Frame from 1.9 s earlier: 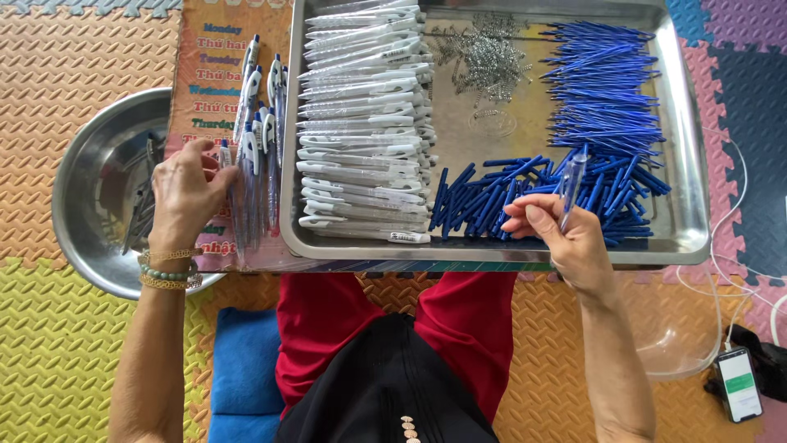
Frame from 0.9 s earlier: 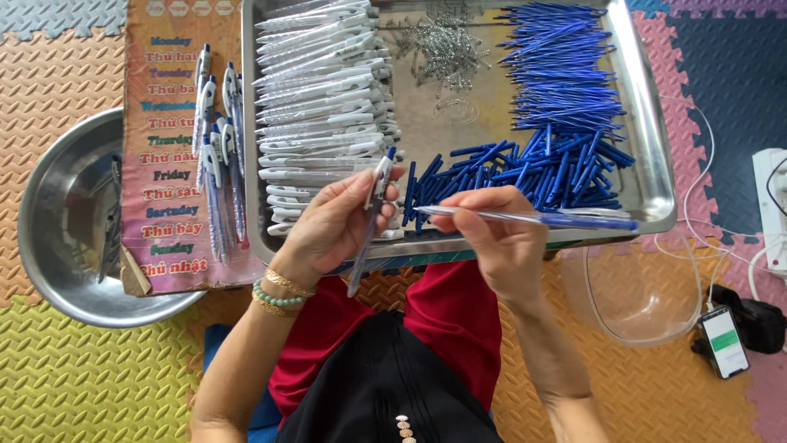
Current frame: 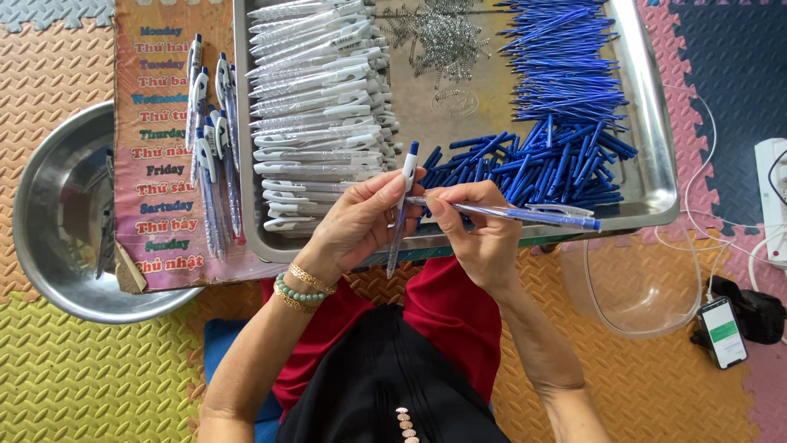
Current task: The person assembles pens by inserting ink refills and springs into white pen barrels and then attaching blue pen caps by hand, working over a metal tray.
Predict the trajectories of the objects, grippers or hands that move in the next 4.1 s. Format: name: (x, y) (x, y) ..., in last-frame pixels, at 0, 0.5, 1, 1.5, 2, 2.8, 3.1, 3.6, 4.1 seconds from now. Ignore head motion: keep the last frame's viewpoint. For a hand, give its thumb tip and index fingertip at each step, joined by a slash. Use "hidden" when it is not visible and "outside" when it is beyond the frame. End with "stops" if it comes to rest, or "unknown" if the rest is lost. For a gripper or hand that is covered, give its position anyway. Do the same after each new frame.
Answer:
clear pen with blue button: (504, 213) (472, 267) (506, 114) (572, 51) (615, 48) (531, 79) (487, 92) (461, 106) (542, 69)
pen barrel with white clip: (402, 212) (409, 208) (416, 220) (420, 234) (419, 237) (402, 234) (392, 227) (387, 227) (399, 233)
blue pen plunger tube: hidden hidden (457, 159) (502, 135) (583, 79) hidden hidden hidden hidden
thin blue ink refill: hidden hidden hidden (468, 170) (467, 183) (449, 176) (437, 167) (430, 167) (476, 152)
left hand: (401, 181)/(420, 172) (412, 178)/(426, 169) (432, 183)/(450, 171) (436, 201)/(459, 183) (442, 201)/(465, 179) (422, 194)/(445, 175) (411, 186)/(434, 168) (404, 186)/(427, 163) (419, 194)/(445, 174)
right hand: (429, 200)/(445, 198) (419, 214)/(425, 213) (461, 154)/(444, 151) (529, 87)/(515, 112) (587, 60)/(582, 77) (543, 91)/(539, 77) (511, 98)/(507, 106) (460, 133)/(463, 131) (521, 105)/(514, 119)

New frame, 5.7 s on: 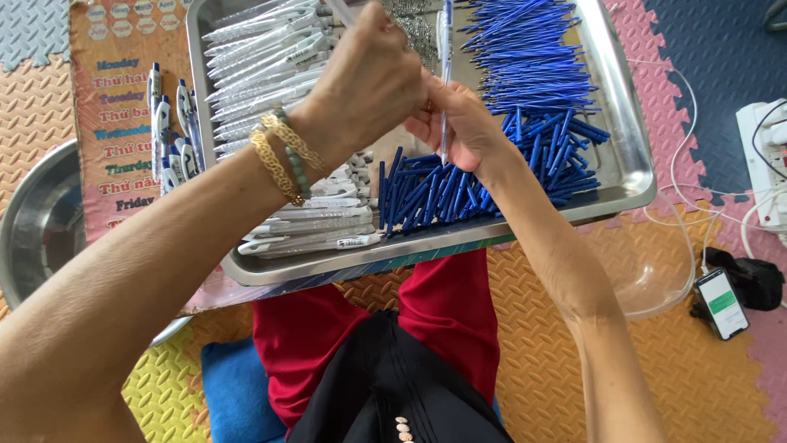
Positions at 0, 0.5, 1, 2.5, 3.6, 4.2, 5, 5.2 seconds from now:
clear pen with blue button: (445, 80) (509, 55) hidden (344, 352) (418, 287) (420, 285) (502, 263) (484, 234)
pen barrel with white clip: (344, 15) (367, 60) (374, 52) (263, 134) hidden hidden hidden hidden
pen barrel with white clip: (154, 108) (154, 108) (154, 108) (154, 108) (154, 108) (161, 116) (309, 192) (329, 212)
left hand: (400, 89)/(374, 90) (398, 157)/(382, 121) (403, 122)/(383, 116) (258, 116)/(223, 116) (167, 175)/(168, 176) (168, 122)/(166, 131) (313, 204)/(333, 168) (337, 213)/(360, 186)
right hand: (417, 75)/(410, 91) (456, 87)/(442, 82) outside (359, 346)/(358, 340) (420, 299)/(429, 308) (421, 296)/(428, 304) (425, 248)/(440, 248) (398, 218)/(417, 215)

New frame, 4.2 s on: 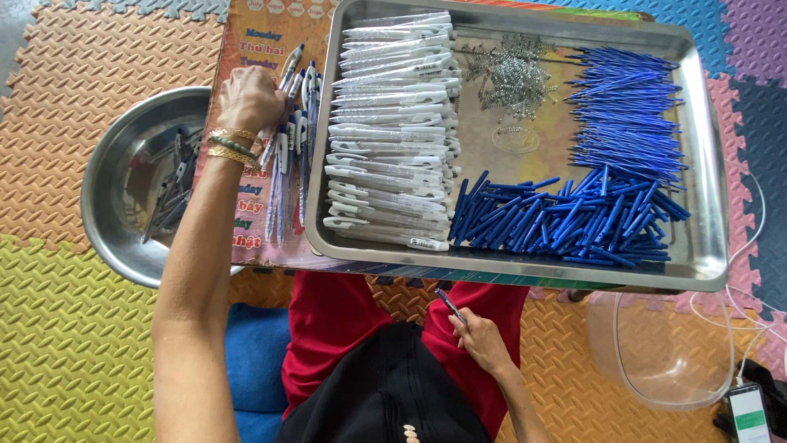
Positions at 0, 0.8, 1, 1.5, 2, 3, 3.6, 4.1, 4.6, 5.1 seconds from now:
clear pen with blue button: (453, 308) (579, 304) (571, 271) (554, 261) (501, 299) (583, 105) (622, 118) (639, 126) (574, 155) (646, 126)
pen barrel with white clip: (280, 89) (423, 188) (433, 211) (446, 222) (452, 219) (443, 248) (457, 264) (445, 262) (445, 256) (458, 232)
blue pen plunger tube: hidden hidden hidden hidden hidden (505, 184) (543, 182) (554, 185) hidden hidden
thin blue ink refill: hidden hidden hidden hidden hidden hidden (511, 209) (508, 217) (505, 209) (548, 183)
left hand: (278, 95)/(273, 102) (410, 200)/(433, 174) (427, 214)/(452, 197) (445, 229)/(466, 201) (450, 226)/(461, 192) (450, 231)/(472, 210) (466, 247)/(486, 239) (468, 242)/(489, 219) (471, 232)/(487, 209) (486, 209)/(505, 196)
right hand: (451, 319)/(455, 329) (503, 270)/(517, 274) (490, 235)/(507, 237) (473, 224)/(489, 227) (461, 232)/(468, 235) (535, 143)/(518, 163) (573, 147)/(558, 163) (587, 151)/(571, 164) (548, 185)/(543, 186) (600, 157)/(586, 169)

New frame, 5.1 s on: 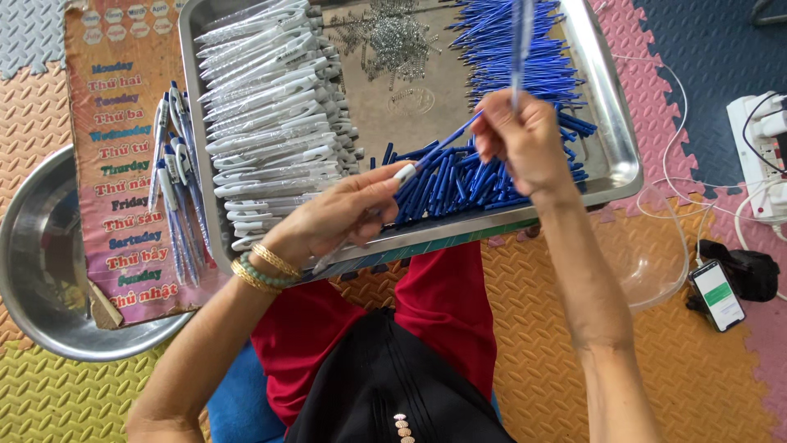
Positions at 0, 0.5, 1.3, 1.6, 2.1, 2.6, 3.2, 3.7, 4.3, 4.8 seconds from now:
clear pen with blue button: (519, 55) (604, 36) (626, 35) (699, 46) (547, 282) (458, 290) stops
pen barrel with white clip: (365, 218) (375, 106) (324, 30) outside (202, 49) (238, 72) (260, 77) hidden hidden hidden
thin blue ink refill: (449, 139) (552, 70) hidden hidden hidden hidden hidden hidden hidden hidden
left hand: (393, 184)/(414, 164) (401, 105)/(400, 123) (378, 30)/(365, 41) (290, 16)/(291, 5) (198, 15)/(183, 15) (220, 65)/(207, 73) (241, 80)/(242, 75) (220, 49)/(221, 32) (170, 143)/(158, 134) (164, 143)/(161, 140)
right hand: (487, 99)/(479, 114) (570, 44)/(555, 64) (597, 48)/(583, 57) (669, 58)/(626, 74) (523, 286)/(511, 300) (437, 294)/(439, 312) (441, 290)/(443, 307) (443, 289)/(446, 307) (438, 293)/(443, 308) (438, 293)/(442, 310)

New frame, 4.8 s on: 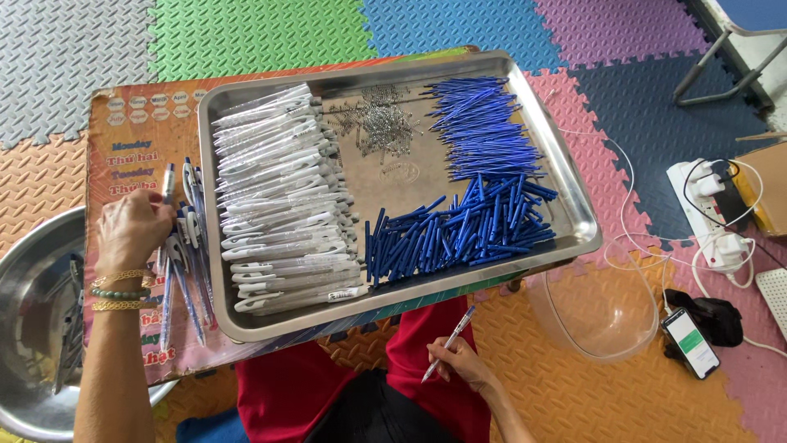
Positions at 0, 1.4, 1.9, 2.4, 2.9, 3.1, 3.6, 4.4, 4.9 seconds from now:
clear pen with blue button: (449, 343) (481, 297) (468, 307) (435, 364) (460, 262) (458, 257) (474, 161) (523, 153) (483, 192)
pen barrel with white clip: (165, 215) (368, 303) (372, 303) (378, 298) (388, 327) (386, 323) (383, 312) (393, 330) (385, 325)
blue pen plunger tube: hidden hidden hidden hidden (415, 288) (413, 284) (433, 232) (479, 212) hidden
thin blue ink refill: hidden hidden hidden hidden hidden hidden (417, 263) (441, 265) (427, 255)
left hand: (169, 207)/(165, 204) (363, 282)/(389, 272) (370, 281)/(393, 271) (375, 288)/(389, 266) (392, 321)/(410, 297) (389, 318)/(406, 294) (389, 306)/(405, 281) (413, 306)/(427, 278) (400, 300)/(414, 272)
right hand: (428, 346)/(433, 363) (427, 293)/(430, 289) (402, 293)/(409, 292) (399, 320)/(401, 316) (418, 288)/(402, 289) (415, 283)/(403, 284) (455, 201)/(447, 209) (501, 186)/(494, 188) (465, 226)/(461, 224)

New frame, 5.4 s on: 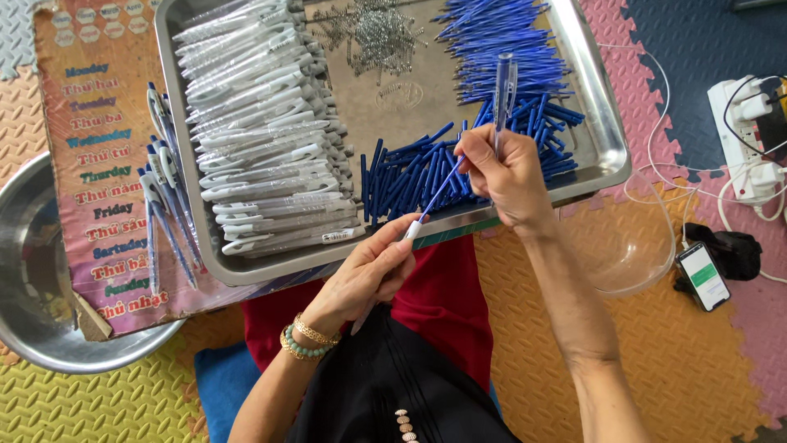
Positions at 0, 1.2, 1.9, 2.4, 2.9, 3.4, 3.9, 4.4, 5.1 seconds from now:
clear pen with blue button: (503, 105) (608, 19) (591, 215) (433, 276) (435, 272) (441, 271) (438, 275) (449, 289) (445, 294)
pen barrel with white clip: (386, 273) (369, 52) outside (203, 11) (231, 40) hidden hidden hidden hidden
pen barrel with white clip: (150, 231) (150, 231) (150, 231) (150, 231) (150, 231) (150, 231) (168, 232) (158, 242) (155, 232)
thin blue ink refill: (441, 188) (551, 43) hidden hidden hidden hidden hidden hidden hidden
left hand: (405, 243)/(421, 217) (380, 49)/(373, 75) outside outside (199, 59)/(200, 51) (144, 167)/(121, 155) (172, 202)/(160, 195) (157, 203)/(155, 205) (168, 195)/(154, 196)
right hand: (466, 137)/(456, 152) (580, 16)/(567, 34) (554, 218)/(532, 236) (426, 287)/(430, 303) (429, 283)/(429, 297) (433, 282)/(431, 291) (430, 285)/(435, 306) (440, 300)/(443, 317) (439, 304)/(445, 318)

